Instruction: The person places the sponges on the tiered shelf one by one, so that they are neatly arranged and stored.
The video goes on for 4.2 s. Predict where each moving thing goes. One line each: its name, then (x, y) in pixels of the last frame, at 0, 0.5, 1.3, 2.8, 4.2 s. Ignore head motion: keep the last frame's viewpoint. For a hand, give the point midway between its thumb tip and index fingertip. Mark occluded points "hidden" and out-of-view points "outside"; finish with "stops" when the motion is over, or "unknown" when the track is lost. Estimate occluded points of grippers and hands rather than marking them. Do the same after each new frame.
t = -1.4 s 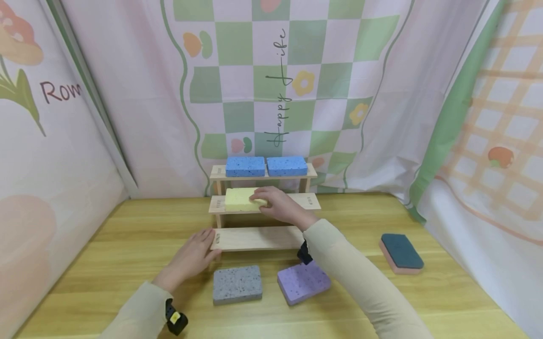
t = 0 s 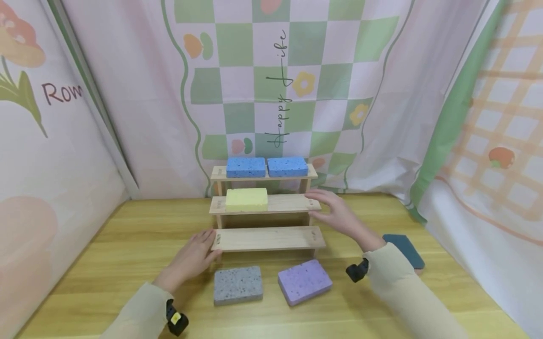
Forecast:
dark green and pink scouring sponge: (405, 251) (405, 251) (405, 251) (400, 253) (389, 230)
right hand: (318, 204) (347, 208) (382, 222) (403, 247) (398, 234)

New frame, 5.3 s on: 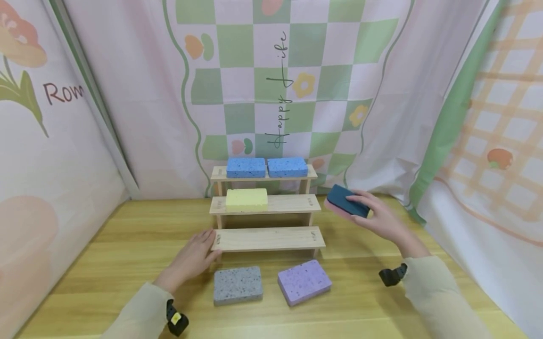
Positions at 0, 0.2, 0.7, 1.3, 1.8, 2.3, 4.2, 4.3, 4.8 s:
dark green and pink scouring sponge: (347, 202) (336, 201) (316, 199) (301, 202) (295, 203) (294, 200) stops
right hand: (360, 208) (350, 205) (330, 203) (314, 205) (308, 205) (307, 203) (313, 202) (314, 203) (319, 216)

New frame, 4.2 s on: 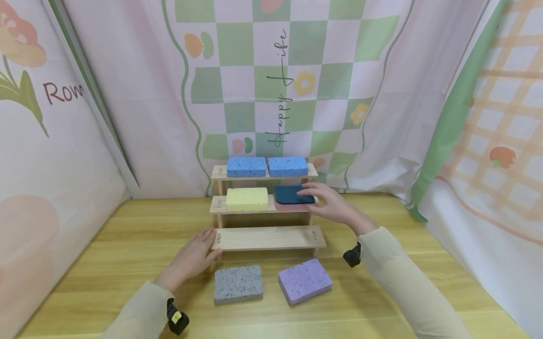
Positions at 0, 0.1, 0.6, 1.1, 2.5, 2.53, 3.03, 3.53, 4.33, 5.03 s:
purple sponge: (305, 281) (305, 281) (305, 281) (305, 281) (305, 281) (305, 281) (304, 282) (304, 282) (302, 280) (288, 264)
right hand: (313, 201) (314, 203) (319, 215) (319, 239) (321, 285) (321, 285) (322, 286) (323, 286) (321, 283) (307, 266)

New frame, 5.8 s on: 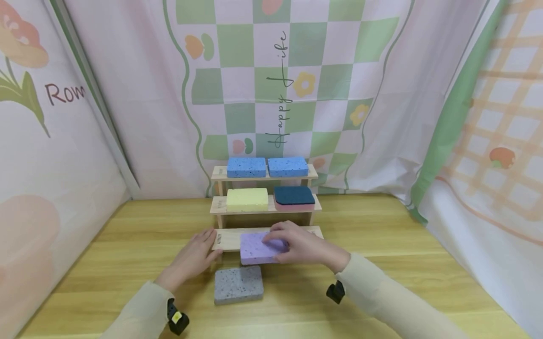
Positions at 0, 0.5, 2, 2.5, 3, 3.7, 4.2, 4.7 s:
purple sponge: (264, 247) (253, 238) (247, 236) stops
right hand: (280, 250) (268, 242) (261, 239) (261, 238) (262, 242) (258, 271) (255, 287) (255, 290)

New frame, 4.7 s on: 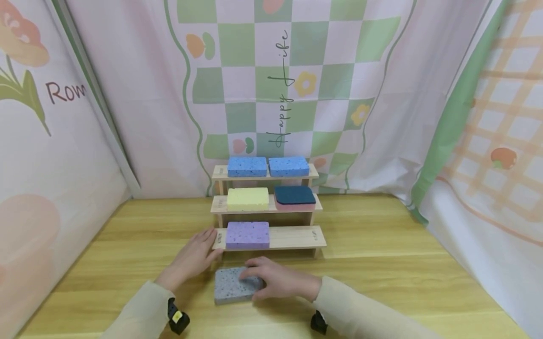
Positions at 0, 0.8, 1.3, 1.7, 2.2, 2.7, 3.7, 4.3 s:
gray speckled sponge: (239, 283) (240, 285) (245, 285) (254, 276) (267, 258) (282, 242) (296, 234) (296, 234)
right hand: (256, 290) (258, 289) (266, 287) (275, 278) (287, 261) (301, 245) (314, 238) (314, 238)

